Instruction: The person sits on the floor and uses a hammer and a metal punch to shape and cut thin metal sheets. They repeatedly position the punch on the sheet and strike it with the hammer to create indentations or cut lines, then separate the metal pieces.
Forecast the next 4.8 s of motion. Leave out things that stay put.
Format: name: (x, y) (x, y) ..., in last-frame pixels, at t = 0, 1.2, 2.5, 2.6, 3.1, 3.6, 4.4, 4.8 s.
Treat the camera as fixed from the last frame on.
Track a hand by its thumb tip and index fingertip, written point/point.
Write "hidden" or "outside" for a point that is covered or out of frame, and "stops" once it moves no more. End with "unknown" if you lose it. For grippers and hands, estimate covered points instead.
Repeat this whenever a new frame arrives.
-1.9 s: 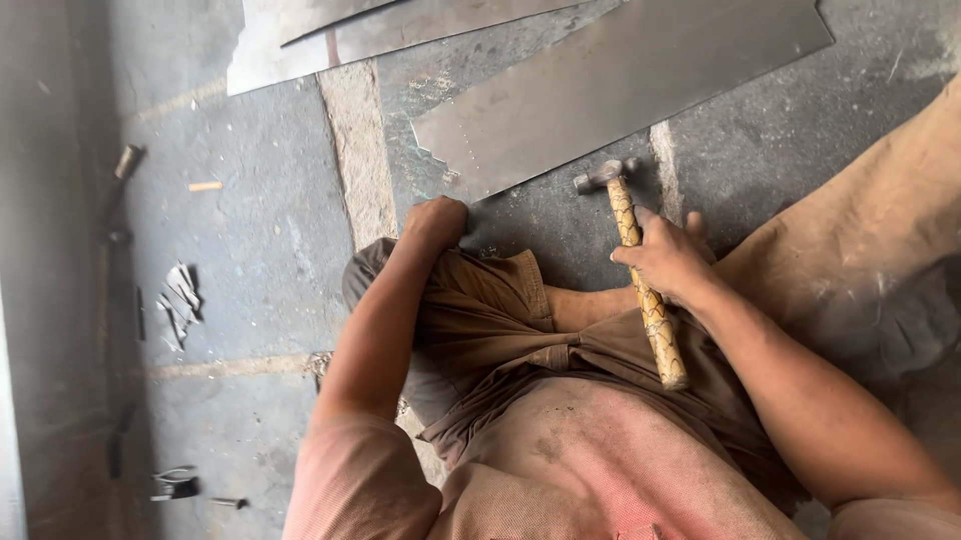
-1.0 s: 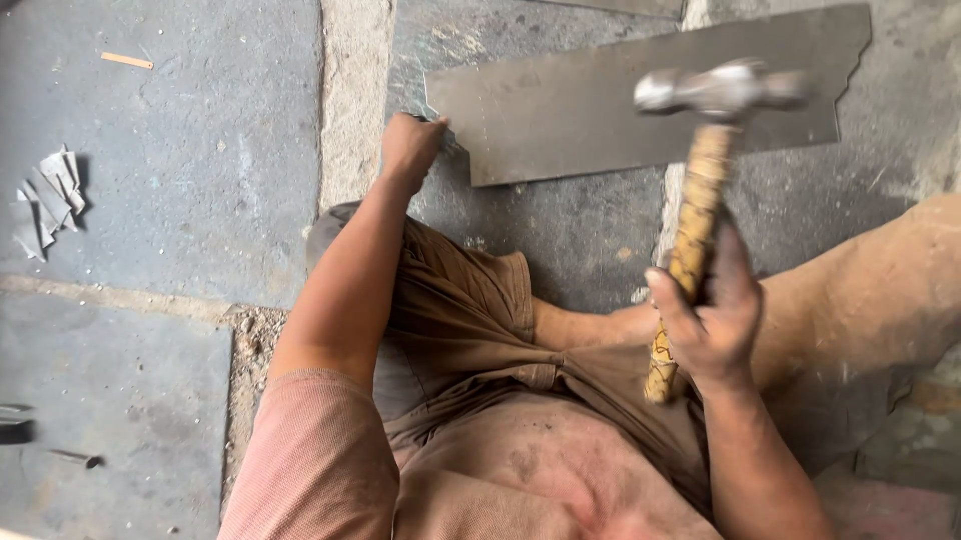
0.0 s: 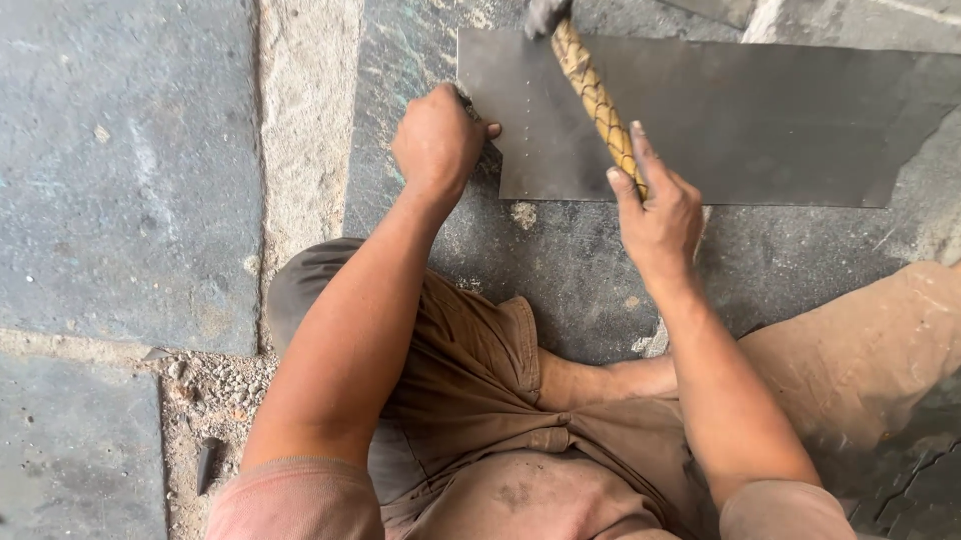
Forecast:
ball-peen hammer with yellow patterned handle: (596, 102) (589, 153) (594, 183) (599, 188) (594, 211) (594, 255) (600, 216) (596, 210)
dark steel punch: (468, 108) (467, 108) (466, 104) (465, 103) (468, 104) (458, 97) (442, 86) (365, 14)
left hand: (498, 129)/(456, 120) (495, 129)/(453, 112) (495, 126)/(461, 119) (494, 126)/(460, 120) (495, 123)/(454, 117) (493, 126)/(452, 124) (479, 95)/(439, 95) (385, 21)/outside
right hand: (609, 172)/(636, 125) (603, 218)/(627, 173) (612, 250)/(633, 211) (615, 253)/(636, 213) (612, 265)/(631, 227) (616, 288)/(636, 252) (605, 248)/(629, 237) (603, 254)/(635, 238)

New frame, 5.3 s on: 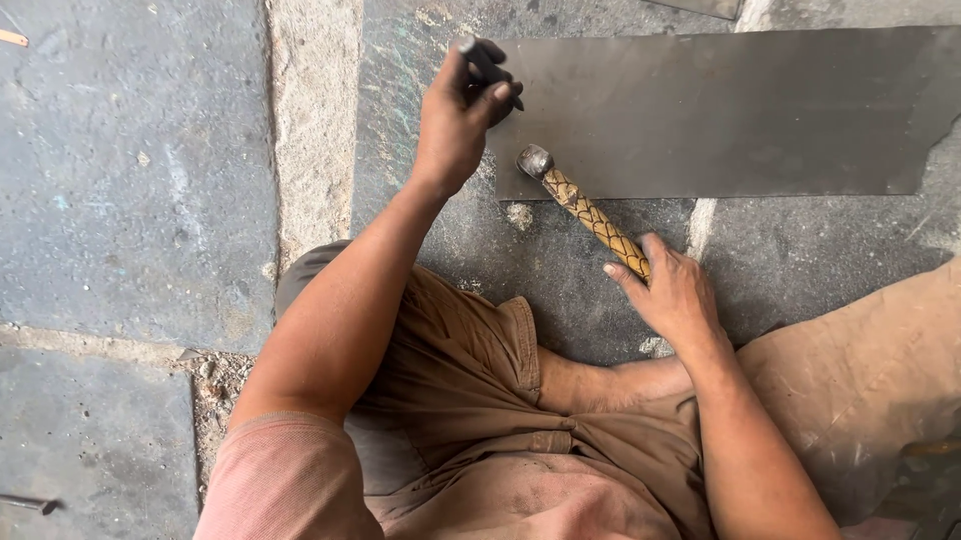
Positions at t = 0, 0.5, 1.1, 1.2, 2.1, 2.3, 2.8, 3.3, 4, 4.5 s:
ball-peen hammer with yellow patterned handle: (598, 222) (615, 202) (843, 259) (855, 280) (636, 212) (698, 206) (884, 371) (641, 176) (594, 208) (654, 295)
dark steel punch: (493, 73) (493, 82) (499, 82) (499, 81) (509, 87) (508, 90) (508, 91) (526, 118) (467, 71) (410, 77)
left hand: (503, 85)/(496, 55) (497, 93)/(489, 67) (504, 93)/(494, 66) (504, 93)/(495, 67) (514, 104)/(500, 59) (511, 104)/(497, 60) (511, 107)/(495, 60) (524, 125)/(523, 94) (470, 79)/(463, 65) (417, 46)/(416, 60)
right hand: (609, 267)/(643, 254) (626, 247)/(648, 224) (853, 299)/(824, 252) (913, 328)/(865, 254) (649, 277)/(656, 260) (687, 290)/(685, 272) outside/(874, 378) (652, 236)/(662, 219) (602, 236)/(627, 214) (664, 311)/(679, 299)

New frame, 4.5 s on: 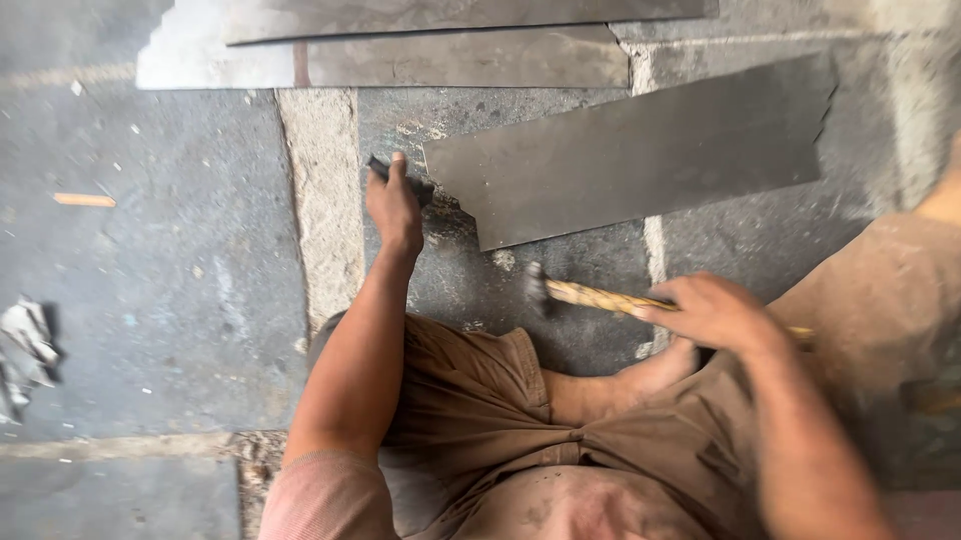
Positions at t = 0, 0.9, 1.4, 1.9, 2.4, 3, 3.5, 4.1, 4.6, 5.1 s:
ball-peen hammer with yellow patterned handle: (631, 306) (650, 327) (669, 288) (636, 246) (611, 234) (616, 248) (622, 248) (633, 257) (638, 262) (633, 270)
long metal sheet with notched ends: (631, 154) (486, 171) (428, 216) (405, 227) stops
dark steel punch: (398, 179) (281, 210) (473, 280) hidden hidden hidden hidden hidden hidden hidden
left hand: (400, 155)/(401, 166) (307, 213)/(299, 224) (482, 286)/(475, 284) (579, 334)/(572, 309) (586, 341)/(584, 313) (587, 334)/(577, 315) (587, 334)/(577, 312) (584, 331)/(578, 312) (581, 330)/(572, 320) (586, 334)/(582, 316)
right hand: (641, 316)/(655, 306) (605, 347)/(624, 298) (627, 286)/(647, 269) (629, 267)/(651, 244) (610, 258)/(622, 220) (618, 269)/(627, 231) (622, 268)/(632, 234) (627, 276)/(631, 240) (635, 279)/(633, 243) (633, 289)/(629, 256)

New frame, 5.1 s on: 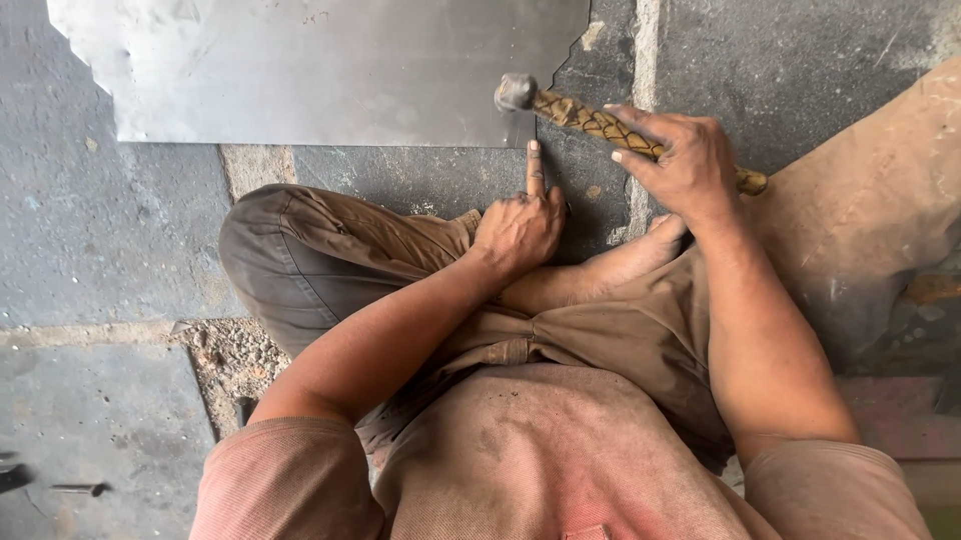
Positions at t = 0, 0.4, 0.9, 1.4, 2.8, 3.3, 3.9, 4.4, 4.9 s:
ball-peen hammer with yellow patterned handle: (616, 131) (625, 147) (634, 141) (653, 125) (784, 92) (840, 200) (606, 91) (627, 58) (719, 67)
dark steel punch: hidden hidden (431, 92) (438, 71) (475, 62) (477, 59) (481, 53) (477, 43) (478, 41)
left hand: (556, 210)/(553, 189) (553, 212)/(546, 201) (415, 65)/(444, 90) (451, 73)/(439, 68) (485, 69)/(473, 55) (488, 65)/(477, 53) (502, 59)/(493, 48) (489, 48)/(477, 35) (489, 49)/(475, 30)
right hand: (613, 155)/(612, 112) (618, 167)/(613, 129) (626, 159)/(624, 124) (643, 144)/(649, 100) (739, 143)/(735, 112) (880, 251)/(817, 163) (596, 119)/(628, 99) (627, 114)/(644, 95) (687, 131)/(691, 119)

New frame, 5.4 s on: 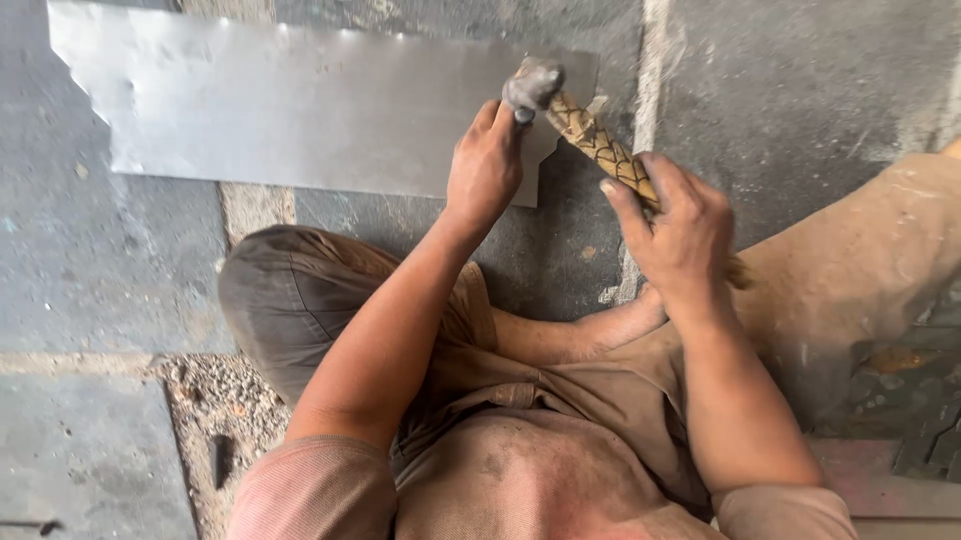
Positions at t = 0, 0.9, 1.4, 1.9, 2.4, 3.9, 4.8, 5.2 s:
ball-peen hammer with yellow patterned handle: (613, 158) (700, 251) (700, 251) (700, 251) (700, 251) (700, 251) (716, 237) (725, 184)
long metal sheet with notched ends: (330, 108) (358, 103) (377, 117) (397, 113) (408, 143) (392, 85) (470, 15) (470, 15)
dark steel punch: (521, 120) (549, 280) stops
left hand: (522, 124)/(517, 110) (341, 13)/(328, 17) (173, 22)/(184, 27) outside (72, 227)/(12, 232) (153, 197)/(80, 166) (554, 286)/(535, 260) (374, 151)/(367, 120)
right hand: (604, 178)/(639, 155) (610, 115)/(641, 94) (586, 89)/(602, 59) (629, 147)/(666, 133) (586, 252)/(588, 209) (690, 132)/(677, 111) (661, 250)/(692, 222) (689, 184)/(732, 180)

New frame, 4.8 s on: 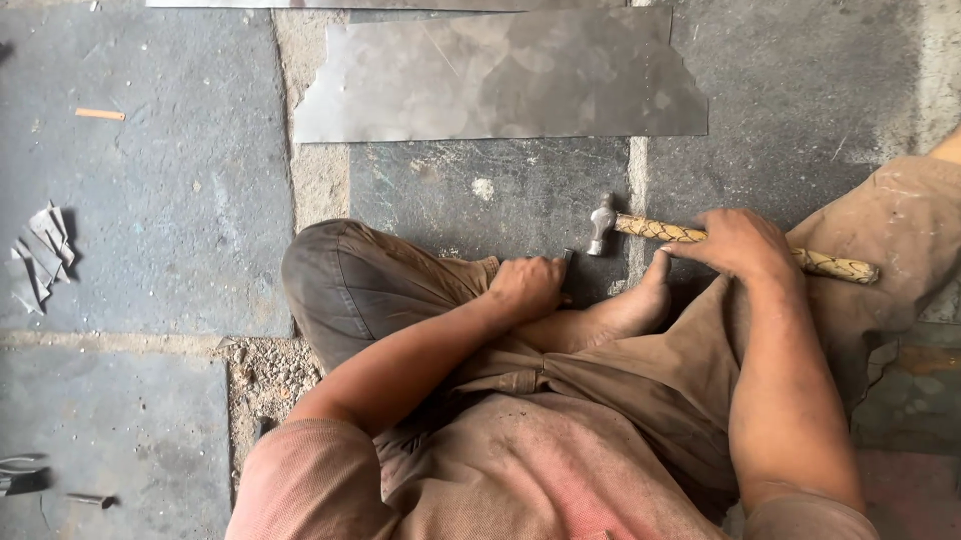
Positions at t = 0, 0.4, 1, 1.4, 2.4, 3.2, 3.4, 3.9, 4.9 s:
ball-peen hammer with yellow patterned handle: (721, 245) (719, 192) (648, 169) (631, 157) (559, 144) (510, 142) (476, 139) (545, 177) (550, 290)
long metal sheet with notched ends: (503, 78) (503, 78) (503, 78) (503, 78) (503, 78) (503, 78) (503, 78) (502, 67) (491, 58)
left hand: (569, 290)/(552, 269) (415, 175)/(412, 153) (348, 180)/(352, 137) (354, 160)/(360, 136) (357, 149)/(364, 141) (361, 146)/(368, 142) (361, 148)/(367, 144) (327, 128)/(315, 124) (259, 122)/(265, 103)
right hand: (666, 252)/(696, 231) (685, 191)/(724, 186) (638, 179)/(634, 136) (628, 171)/(625, 131) (561, 161)/(549, 123) (511, 145)/(492, 108) (487, 148)/(464, 109) (551, 210)/(556, 157) (575, 217)/(605, 196)

